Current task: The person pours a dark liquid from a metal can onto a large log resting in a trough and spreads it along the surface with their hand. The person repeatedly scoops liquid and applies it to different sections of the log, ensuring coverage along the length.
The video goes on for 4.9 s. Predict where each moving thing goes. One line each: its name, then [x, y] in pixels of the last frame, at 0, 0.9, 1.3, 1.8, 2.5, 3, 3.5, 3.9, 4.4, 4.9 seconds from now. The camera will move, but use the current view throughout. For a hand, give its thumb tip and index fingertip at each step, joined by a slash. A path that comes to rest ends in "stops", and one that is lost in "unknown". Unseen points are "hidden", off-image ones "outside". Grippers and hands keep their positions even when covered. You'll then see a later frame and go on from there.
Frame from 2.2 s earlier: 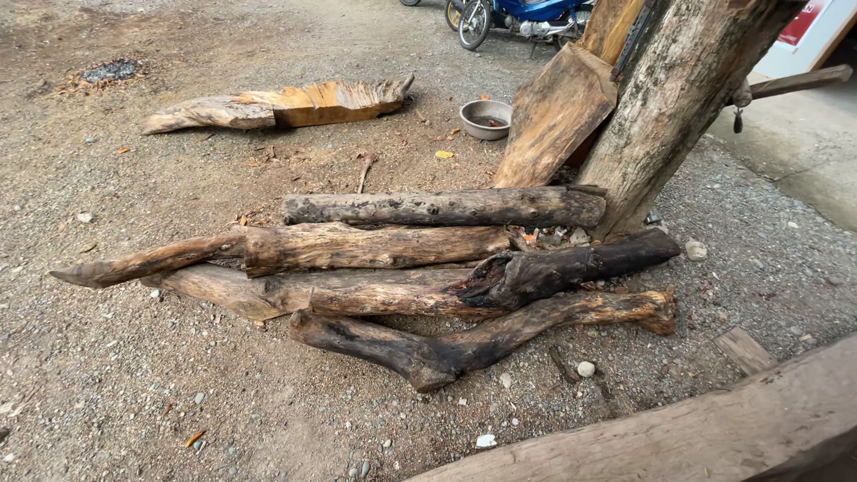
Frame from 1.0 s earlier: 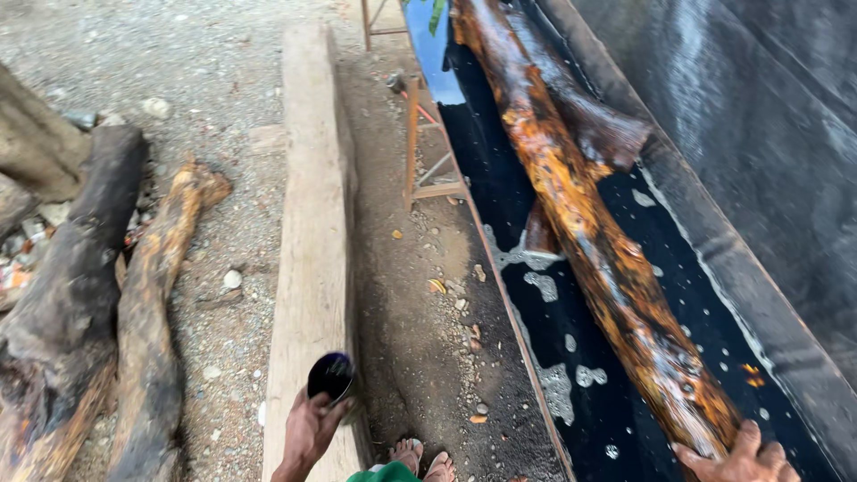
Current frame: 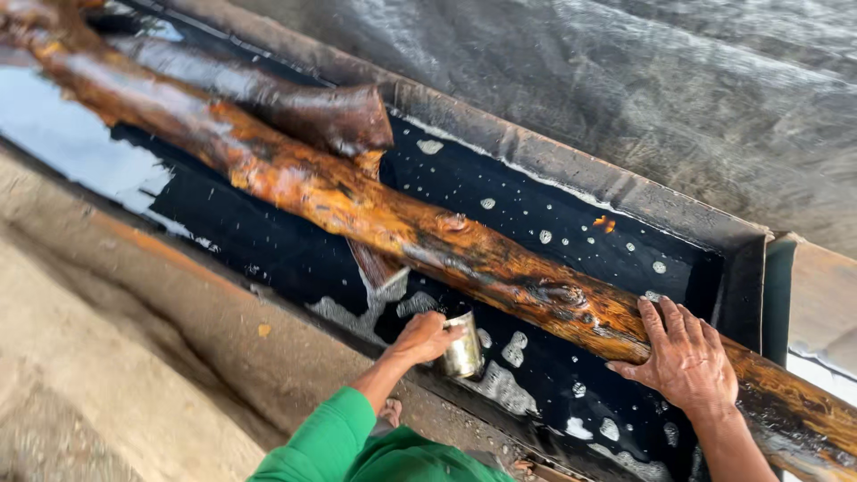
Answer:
metal can: [462, 345] [451, 338] [459, 339] [458, 349] [534, 385] [677, 435] [731, 443] [708, 423] [669, 377] [628, 360]
left hand: [479, 325]/[457, 329] [464, 320]/[437, 334] [472, 340]/[451, 335] [466, 368]/[452, 359] [540, 428]/[526, 403] [456, 297]/[453, 223] [451, 296]/[460, 215] stops
right hand: [612, 369]/[645, 300] [609, 372]/[642, 305] [615, 378]/[650, 309] [614, 378]/[655, 317] [512, 399]/[580, 374] [631, 458]/[733, 432] [685, 465]/[802, 443] [668, 452]/[770, 413] [640, 412]/[719, 352] [613, 402]/[673, 330]

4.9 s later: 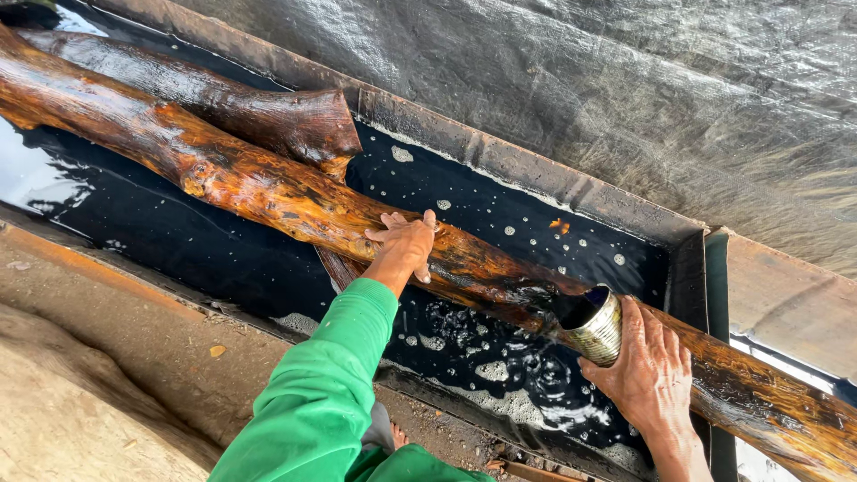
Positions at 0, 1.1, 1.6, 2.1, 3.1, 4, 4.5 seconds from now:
metal can: [593, 325] [521, 378] [503, 370] [516, 370] [588, 333] [562, 305] [525, 279]
right hand: [582, 366]/[630, 294] [529, 409]/[547, 352] [507, 404]/[522, 339] [501, 406]/[540, 348] [566, 368]/[626, 314] [551, 346]/[594, 278] [525, 321]/[551, 249]

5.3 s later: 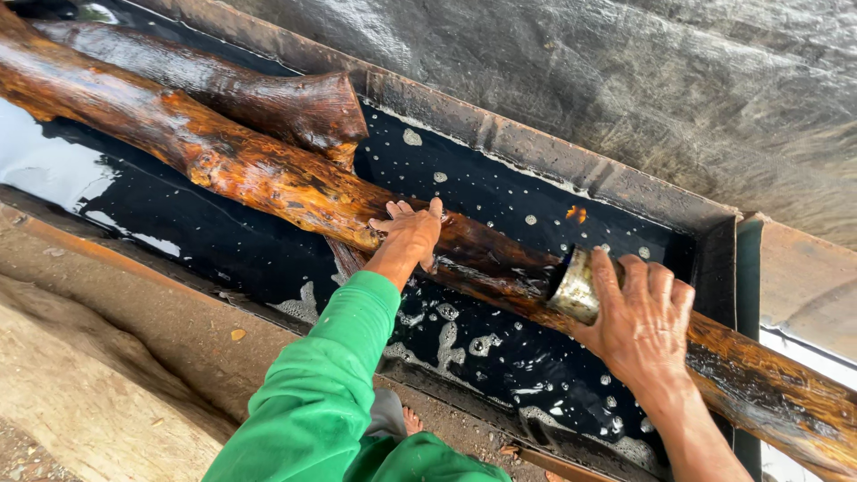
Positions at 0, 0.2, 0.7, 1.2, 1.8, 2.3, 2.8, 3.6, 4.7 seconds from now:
metal can: [577, 287] [627, 310] [644, 354] [519, 370] [501, 353] [502, 356] [613, 348] [610, 319] [507, 247]
right hand: [578, 325]/[598, 251] [625, 358]/[649, 275] [636, 400]/[694, 330] [527, 407]/[540, 343] [509, 381]/[515, 324] [489, 397]/[519, 331] [589, 386]/[658, 324] [593, 361]/[646, 292] [514, 289]/[530, 216]

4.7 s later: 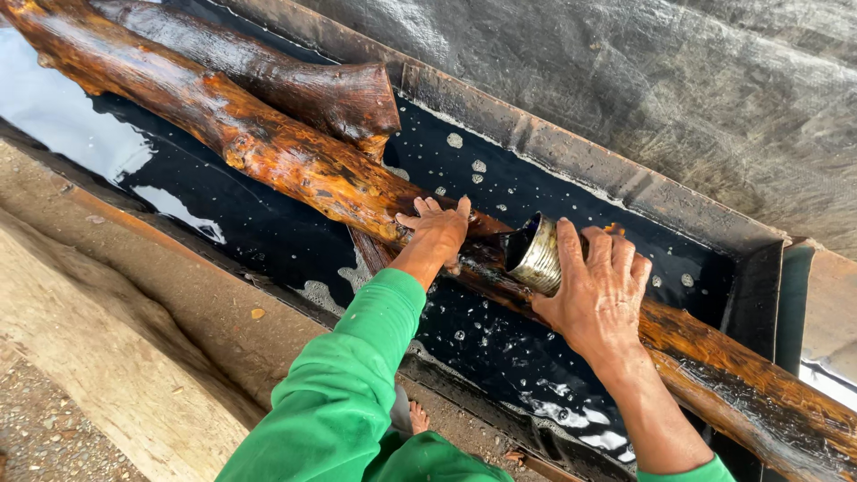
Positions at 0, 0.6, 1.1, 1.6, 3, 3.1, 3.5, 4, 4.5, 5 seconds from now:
metal can: [537, 254] [597, 287] [588, 398] [544, 378] [468, 316] [452, 308] [382, 267] [304, 241] [302, 233] [272, 205]
left hand: [456, 274]/[466, 195] [453, 272]/[467, 195] [452, 274]/[464, 198] [452, 274]/[465, 197] [477, 365]/[474, 323] [458, 347]/[448, 328] [385, 295]/[378, 289] [321, 242]/[309, 233] [330, 230]/[315, 220] [302, 195]/[288, 188]
right hand: [539, 298]/[564, 224] [594, 336]/[638, 259] [580, 445]/[627, 377] [562, 420]/[572, 354] [459, 350]/[498, 301] [449, 332]/[484, 293] [367, 324]/[421, 262] [360, 235]/[391, 168] [384, 226]/[392, 175] [354, 229]/[387, 172]

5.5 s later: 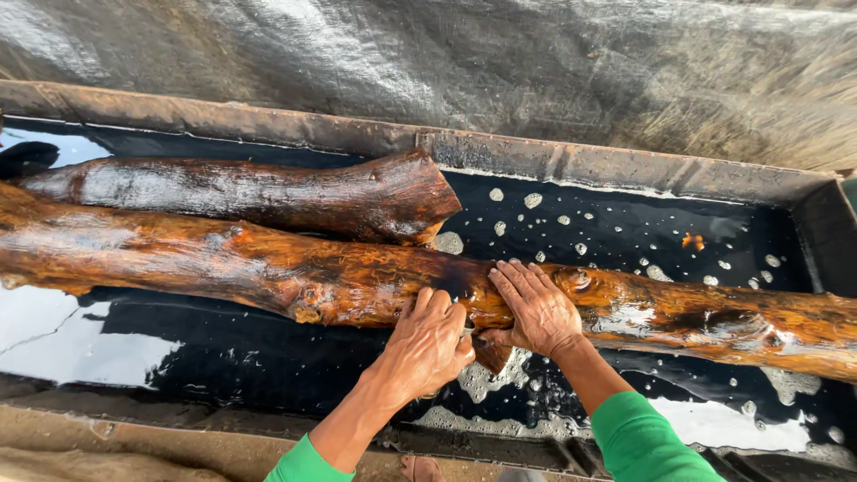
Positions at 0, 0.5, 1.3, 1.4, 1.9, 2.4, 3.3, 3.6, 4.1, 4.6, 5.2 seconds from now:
metal can: [435, 351] [444, 341] [431, 324] [430, 322] [420, 307] [423, 294] [421, 298] [412, 298] [379, 376] [329, 376] [357, 378]
left hand: [465, 342]/[451, 327] [471, 348]/[457, 306] [463, 339]/[422, 255] [468, 350]/[428, 255] [450, 339]/[460, 249] [452, 332]/[474, 252] [460, 346]/[467, 238] [444, 339]/[451, 244] [389, 421]/[369, 339] [361, 394]/[365, 336] [381, 409]/[381, 345]

